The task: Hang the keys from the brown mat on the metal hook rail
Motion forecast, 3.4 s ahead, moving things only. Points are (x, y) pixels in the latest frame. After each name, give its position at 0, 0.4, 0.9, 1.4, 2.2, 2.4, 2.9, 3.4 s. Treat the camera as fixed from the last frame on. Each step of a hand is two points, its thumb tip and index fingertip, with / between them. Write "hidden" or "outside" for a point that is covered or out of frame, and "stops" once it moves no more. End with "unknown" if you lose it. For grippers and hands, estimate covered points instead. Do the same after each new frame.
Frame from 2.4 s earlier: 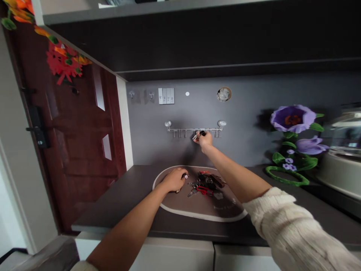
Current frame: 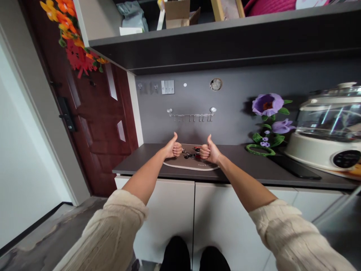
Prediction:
left hand: (174, 132)/(174, 146) (176, 131)/(174, 143) (175, 141)/(176, 140) (178, 146)/(179, 145) (177, 146)/(177, 147) (176, 144)/(176, 145) (175, 140)/(175, 141) (177, 138)/(177, 139)
right hand: (210, 134)/(210, 149) (205, 131)/(204, 144) (186, 140)/(185, 138) (185, 144)/(183, 144) (185, 145)/(183, 144) (185, 145)/(183, 144) (183, 144)/(181, 143) (179, 141)/(179, 141)

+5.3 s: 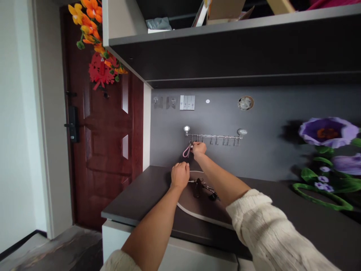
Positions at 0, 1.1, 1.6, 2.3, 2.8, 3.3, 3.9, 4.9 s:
keys with brown strap: (198, 191) (198, 191) (198, 191) (197, 191) (198, 189) (197, 187) (197, 183) (199, 162)
left hand: (188, 164)/(187, 169) (189, 167)/(188, 170) (194, 178)/(195, 178) (194, 177)/(195, 176) (196, 173)/(197, 173) (196, 171)/(196, 173) (198, 167)/(197, 168) (193, 169)/(193, 171)
right hand: (193, 142)/(191, 143) (198, 151)/(196, 148) (205, 172)/(203, 170) (202, 180)/(201, 180) (202, 174)/(199, 174) (201, 171)/(198, 171) (201, 168)/(201, 169) (203, 151)/(202, 152)

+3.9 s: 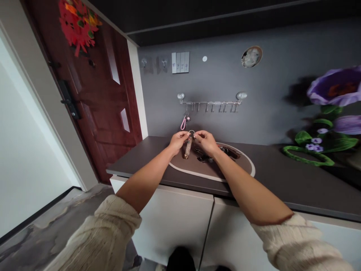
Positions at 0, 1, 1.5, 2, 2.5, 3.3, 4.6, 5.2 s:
keys with brown strap: (188, 146) (192, 128) (188, 120) (187, 121) (189, 124) stops
small silver keys: hidden (198, 151) (198, 151) (198, 151) (198, 151) (198, 151) (200, 148) (197, 140)
left hand: (191, 134)/(191, 134) (187, 135)/(188, 138) (184, 134)/(186, 136) (184, 133)/(185, 135) (184, 134)/(185, 135) (192, 138)/(194, 139) (194, 146)/(196, 148) (194, 140)/(195, 140)
right hand: (194, 134)/(194, 135) (197, 118)/(197, 119) (195, 112)/(194, 111) (194, 113)/(193, 112) (195, 114)/(194, 115) (205, 129)/(205, 126) (208, 144)/(204, 141) (203, 144)/(202, 141)

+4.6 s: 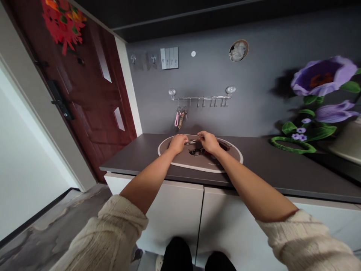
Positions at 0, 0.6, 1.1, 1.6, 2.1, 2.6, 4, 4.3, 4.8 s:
small silver keys: (191, 142) (188, 134) (189, 133) (189, 133) (191, 134) (192, 133) (187, 112) (187, 114) (186, 115)
left hand: (187, 140)/(189, 143) (186, 135)/(187, 135) (187, 135)/(188, 134) (188, 135)/(189, 133) (189, 135)/(190, 134) (189, 134)/(190, 136) (183, 134)/(185, 137) (185, 134)/(186, 137) (191, 139)/(189, 143)
right hand: (200, 138)/(196, 135) (195, 138)/(194, 135) (193, 138)/(192, 137) (192, 139)/(189, 139) (195, 136)/(191, 137) (194, 129)/(192, 130) (191, 107)/(189, 107) (192, 109)/(190, 109) (196, 126)/(195, 126)

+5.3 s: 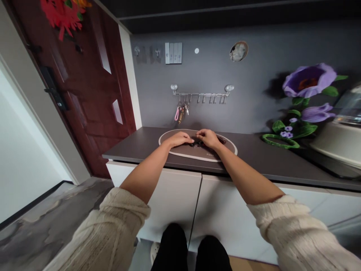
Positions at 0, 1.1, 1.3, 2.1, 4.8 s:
black-headed key on ring: (195, 144) (192, 138) (192, 136) (193, 134) hidden
left hand: (194, 142)/(191, 144) (191, 136)/(189, 136) (191, 134)/(189, 135) (190, 131)/(190, 132) (189, 133)/(190, 135)

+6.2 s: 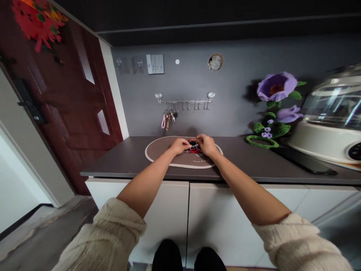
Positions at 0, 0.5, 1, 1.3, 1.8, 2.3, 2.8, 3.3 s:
black and silver key bunch: (193, 144) (194, 144) (193, 144) (192, 143) (190, 143) (190, 141) stops
left hand: (192, 146)/(191, 147) (194, 148)/(193, 148) (192, 144)/(191, 145) (190, 141)/(190, 142) (188, 137)/(188, 138) (188, 135)/(188, 136) stops
right hand: (199, 141)/(195, 139) (200, 142)/(195, 140) (199, 142)/(195, 140) (196, 141)/(193, 139) (192, 141)/(190, 134) (193, 139)/(190, 137) (191, 137)/(189, 137) (192, 135)/(191, 137)

